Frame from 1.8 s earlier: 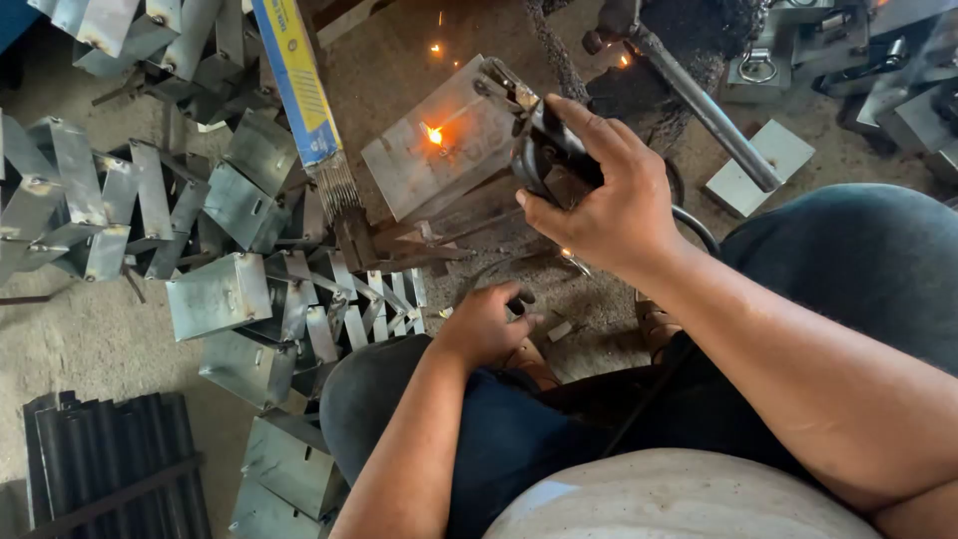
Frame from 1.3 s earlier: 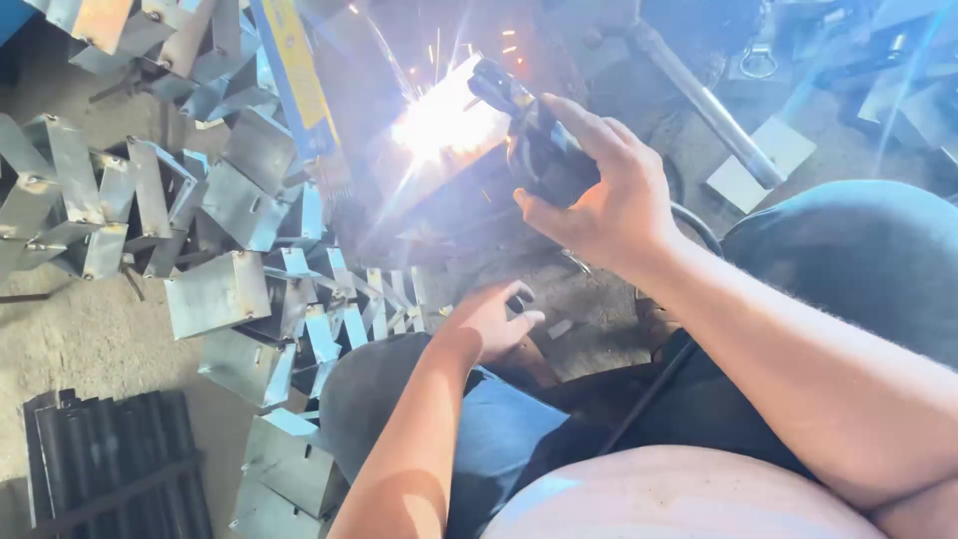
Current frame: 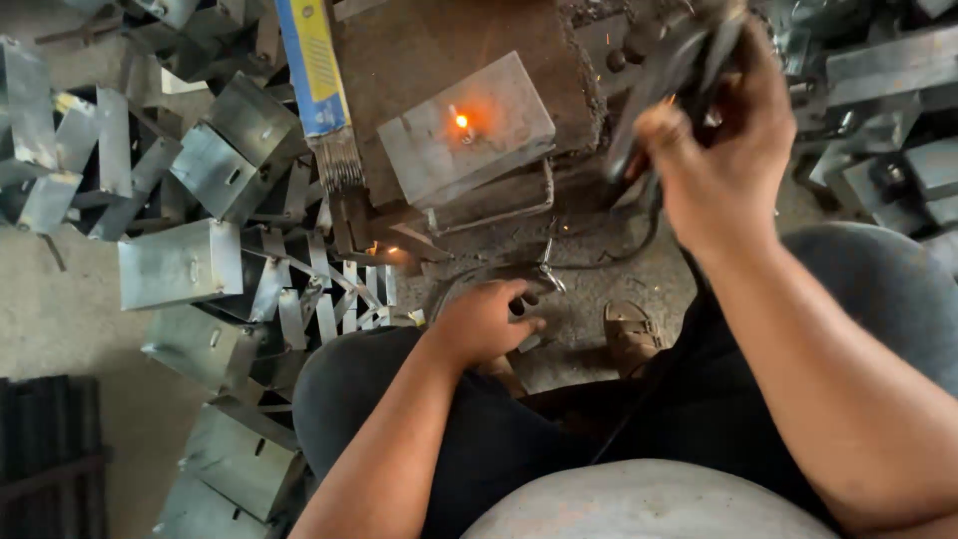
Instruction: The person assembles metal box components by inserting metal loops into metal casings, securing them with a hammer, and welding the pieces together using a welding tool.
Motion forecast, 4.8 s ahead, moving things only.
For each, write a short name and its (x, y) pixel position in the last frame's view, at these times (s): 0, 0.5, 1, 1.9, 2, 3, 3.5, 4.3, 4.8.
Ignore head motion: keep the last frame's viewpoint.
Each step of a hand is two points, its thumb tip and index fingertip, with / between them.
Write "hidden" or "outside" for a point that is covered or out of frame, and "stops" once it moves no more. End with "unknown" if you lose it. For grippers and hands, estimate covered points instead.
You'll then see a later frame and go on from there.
black welding electrode holder: (686, 93) (506, 232) (497, 219) (495, 211) (493, 212) (801, 312) (897, 344) outside hidden
sheet metal box casing: (465, 130) (465, 130) (465, 130) (465, 130) (465, 130) (465, 130) (419, 121) outside hidden
left hand: (539, 324)/(529, 286) (551, 329)/(539, 289) (543, 332)/(540, 297) (543, 323)/(548, 286) (545, 325)/(546, 283) (436, 197)/(362, 129) (427, 183)/(378, 90) (778, 280)/(802, 220) (283, 331)/(251, 334)
right hand: (629, 113)/(711, 32) (496, 267)/(487, 201) (493, 251)/(484, 189) (494, 244)/(487, 180) (496, 243)/(486, 179) unknown

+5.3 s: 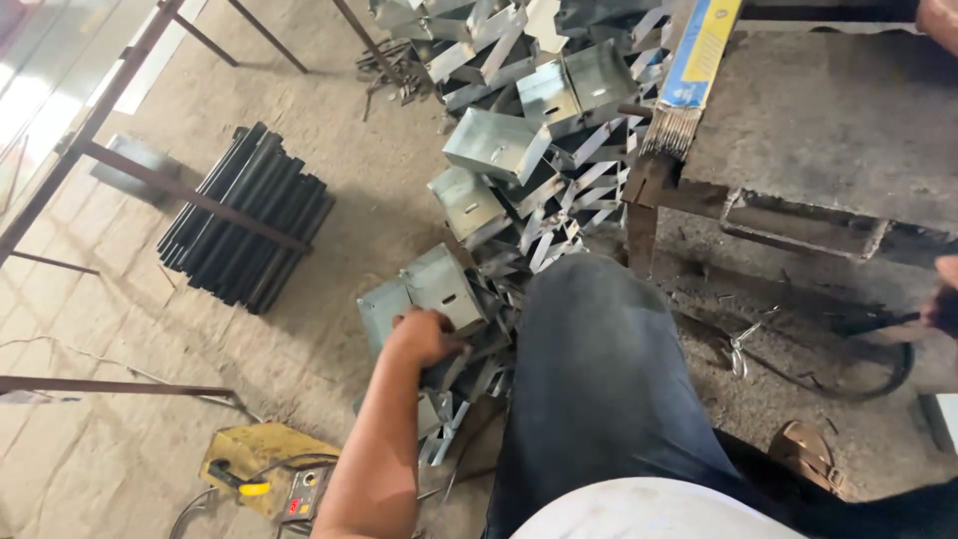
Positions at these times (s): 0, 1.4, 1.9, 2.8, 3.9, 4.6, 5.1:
sheet metal box casing: (443, 292) (908, 287) (912, 305) (885, 230) (837, 273) (824, 278) (833, 252)
shiny metal loop with bracket: hidden hidden hidden (928, 287) (849, 215) (840, 233) (822, 220)
metal-handled hammer: outside outside outside outside outside (908, 318) outside
left hand: (457, 341)/(443, 326) outside outside (917, 284)/(891, 303) (872, 186)/(850, 180) (864, 212)/(851, 203) (829, 194)/(815, 175)

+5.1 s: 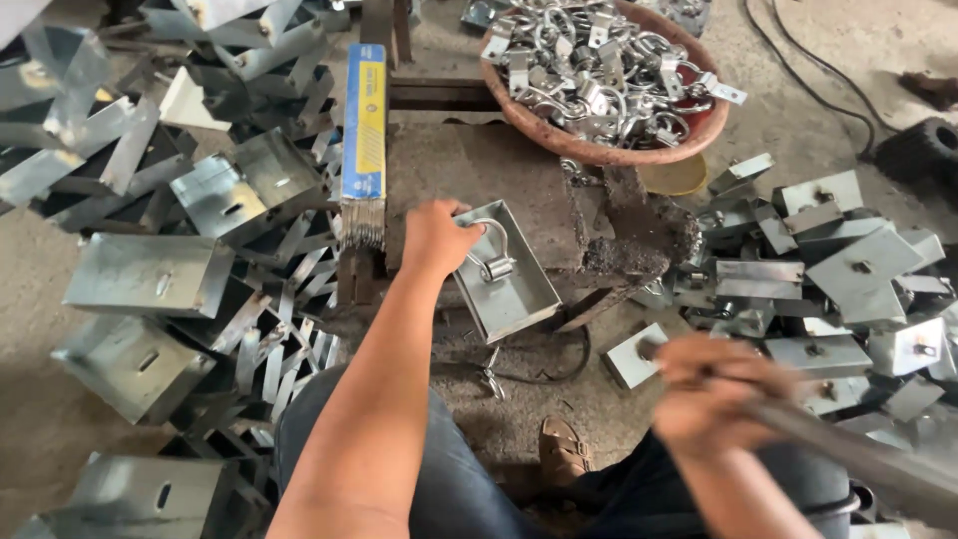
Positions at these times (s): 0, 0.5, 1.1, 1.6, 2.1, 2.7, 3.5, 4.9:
sheet metal box casing: (504, 273) (521, 293) (468, 231) (461, 231) (482, 230) (537, 284) (538, 282) (481, 231)
shiny metal loop with bracket: (488, 249) (508, 267) hidden hidden hidden (511, 290) (518, 280) hidden
metal-handled hammer: (831, 442) (663, 265) (644, 254) (649, 270) (649, 270) (649, 270) (631, 247) (632, 269)
left hand: (483, 227)/(469, 213) (495, 240)/(485, 224) (480, 256)/(471, 246) (455, 214)/(455, 204) (451, 198)/(448, 190) (451, 228)/(438, 247) (498, 279)/(481, 231) (488, 292)/(489, 274)
right hand: (713, 379)/(717, 361) (637, 305)/(656, 305) (649, 300)/(653, 271) (813, 334)/(811, 316) (852, 392)/(844, 385) (605, 283)/(593, 275) (627, 283)/(647, 269) (640, 312)/(647, 283)

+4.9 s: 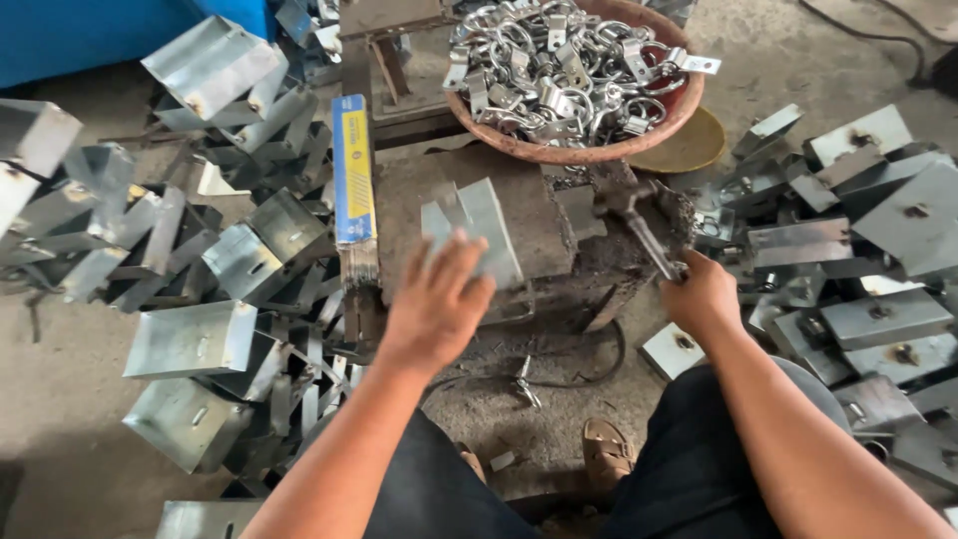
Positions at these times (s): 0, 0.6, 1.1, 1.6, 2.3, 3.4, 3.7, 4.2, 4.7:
black welding electrode holder: (881, 448) (881, 448) hidden hidden (551, 261) (548, 251) (547, 255) (540, 258) (657, 201)
sheet metal box casing: (472, 240) (451, 250) stops
metal-handled hammer: (647, 240) (666, 260) stops
left hand: (489, 297)/(483, 280) (445, 237)/(439, 228) (433, 232)/(432, 223) (425, 232)/(416, 223) (431, 233)/(424, 226) (427, 230)/(422, 223) (429, 228)/(424, 223) (427, 225)/(421, 220) (347, 237)/(327, 226)
right hand: (665, 282)/(669, 250) (817, 314)/(842, 312) unknown

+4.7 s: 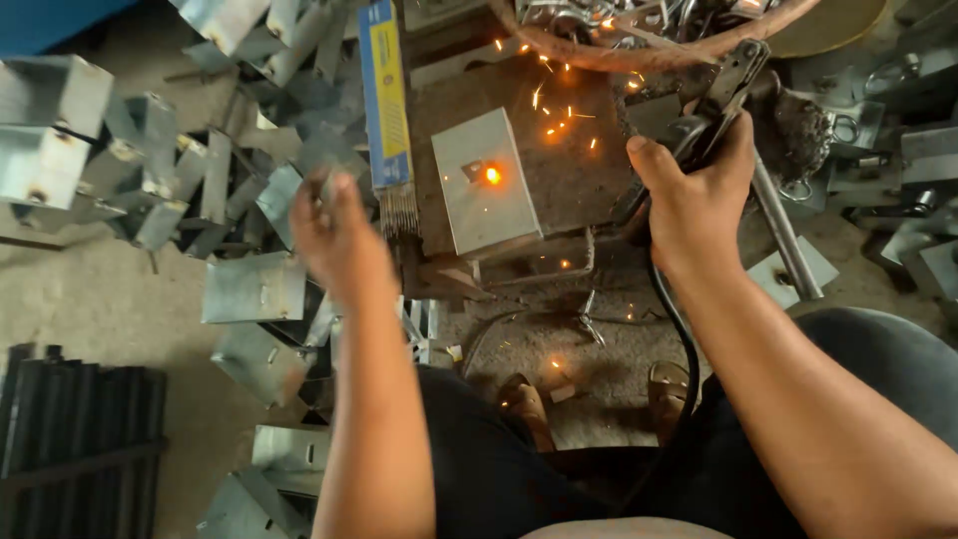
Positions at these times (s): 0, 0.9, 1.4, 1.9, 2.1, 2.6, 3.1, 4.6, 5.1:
black welding electrode holder: (704, 132) (670, 133) (655, 149) (598, 164) (588, 156) (594, 156) (594, 159) (519, 249) (520, 239)
sheet metal box casing: (486, 183) (457, 178) (502, 163) stops
left hand: (361, 181)/(342, 169) (411, 226)/(446, 206) (461, 226)/(419, 178) (454, 257)/(395, 197) (462, 279)/(425, 251) (522, 312)/(505, 289) (522, 308)/(499, 275) (568, 336)/(565, 296) (571, 343)/(570, 300)
right hand: (635, 145)/(682, 116) (621, 145)/(667, 106) (614, 151)/(651, 107) (566, 197)/(586, 162) (562, 197)/(576, 162) (567, 185)/(584, 159) (567, 188)/(576, 164) (505, 273)/(489, 224) (495, 257)/(491, 217)

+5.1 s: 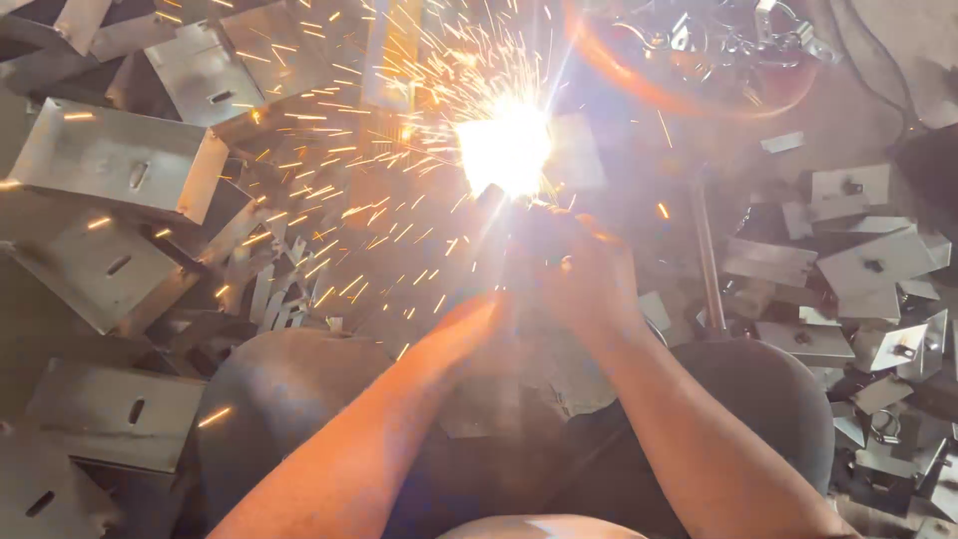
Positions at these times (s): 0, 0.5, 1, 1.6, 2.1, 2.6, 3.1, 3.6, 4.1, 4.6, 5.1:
black welding electrode holder: (539, 234) (531, 245) (534, 236) (538, 239) (524, 244) outside outside outside outside hidden hidden
sheet metal box casing: (531, 156) (531, 156) (531, 156) (531, 156) (531, 156) (531, 156) (531, 156) (769, 285) hidden hidden hidden
left hand: (538, 349)/(543, 309) (539, 345)/(541, 313) (538, 342)/(536, 320) (537, 345)/(540, 312) (545, 346)/(546, 309) (529, 248)/(513, 210) (542, 215)/(556, 108) (764, 286)/(813, 202) (642, 263)/(637, 193) (239, 268)/(199, 254) (240, 216)/(215, 198)
right hand: (519, 242)/(533, 201) (522, 249)/(546, 201) (523, 237)/(547, 196) (526, 242)/(548, 198) (535, 232)/(560, 188) outside/(936, 263) (809, 478)/(777, 468) (827, 478)/(810, 471) (890, 478)/(876, 472) (752, 251)/(748, 264) (658, 245)/(657, 243)

